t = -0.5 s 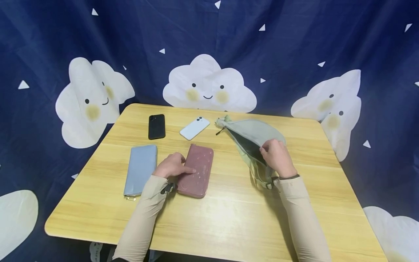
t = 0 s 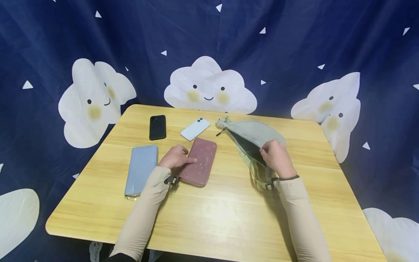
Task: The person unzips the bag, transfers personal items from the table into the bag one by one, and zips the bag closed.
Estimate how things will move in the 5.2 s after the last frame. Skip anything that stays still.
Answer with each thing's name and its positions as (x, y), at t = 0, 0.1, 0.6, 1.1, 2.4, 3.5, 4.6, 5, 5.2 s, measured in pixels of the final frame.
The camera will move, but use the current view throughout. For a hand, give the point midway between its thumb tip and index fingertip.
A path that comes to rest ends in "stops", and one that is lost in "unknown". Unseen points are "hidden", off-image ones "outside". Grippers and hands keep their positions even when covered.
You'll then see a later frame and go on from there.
pink zip wallet: (198, 162) (199, 162) (199, 162) (199, 161) (201, 155) (213, 150) (226, 152) (229, 151) (232, 150)
left hand: (190, 157) (190, 156) (190, 164) (192, 165) (190, 155) (201, 151) (216, 153) (220, 153) (223, 153)

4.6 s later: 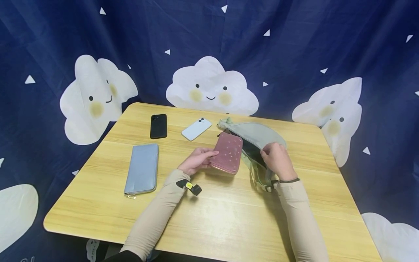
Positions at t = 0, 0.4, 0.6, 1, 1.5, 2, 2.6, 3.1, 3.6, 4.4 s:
pink zip wallet: (227, 153) (230, 152) (233, 151) (236, 151) (239, 151) (241, 150) stops
left hand: (217, 154) (221, 154) (225, 153) (228, 153) (231, 152) (236, 153) (237, 155) (238, 154) stops

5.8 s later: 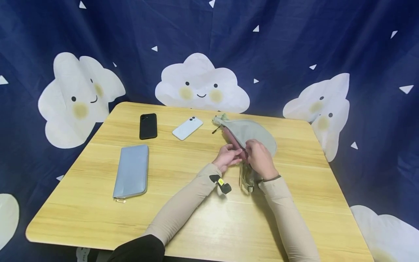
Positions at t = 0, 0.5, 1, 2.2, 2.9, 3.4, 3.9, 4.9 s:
left hand: (237, 148) (239, 148) (238, 147) (239, 151) (236, 150) (237, 150) (234, 149) (157, 152)

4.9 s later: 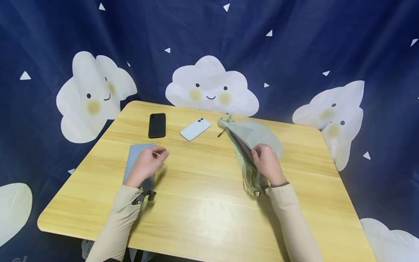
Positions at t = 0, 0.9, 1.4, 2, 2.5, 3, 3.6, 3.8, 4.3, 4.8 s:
light blue zip wallet: (137, 164) (140, 169) (141, 170) (142, 168) (142, 167) (150, 163) (163, 161) (166, 160) (174, 158) (184, 154)
left hand: (165, 151) (128, 173) (132, 178) (128, 172) (128, 171) (136, 167) (149, 165) (153, 164) (161, 162) (170, 158)

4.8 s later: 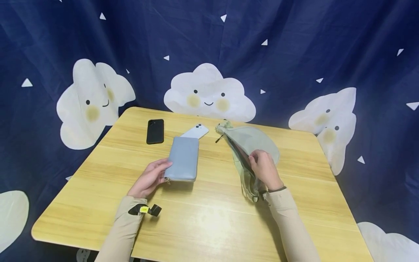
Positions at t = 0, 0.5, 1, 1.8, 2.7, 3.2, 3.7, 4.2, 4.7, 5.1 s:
light blue zip wallet: (183, 159) (192, 156) (202, 157) (214, 159) (223, 155) (226, 153) (232, 153) (233, 152) stops
left hand: (169, 163) (179, 160) (190, 160) (202, 160) (212, 157) (214, 155) (221, 156) (226, 156) (229, 156) (234, 157)

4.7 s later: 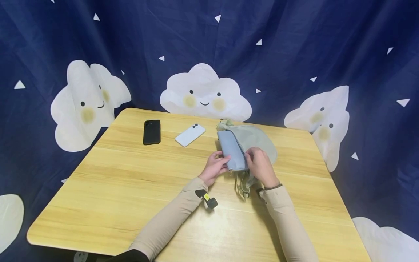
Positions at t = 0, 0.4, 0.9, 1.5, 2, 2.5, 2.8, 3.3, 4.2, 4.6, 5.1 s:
left hand: (226, 155) (230, 156) (230, 157) (231, 157) (226, 155) (228, 155) (228, 153) (228, 151) (231, 148) (233, 147) (232, 144)

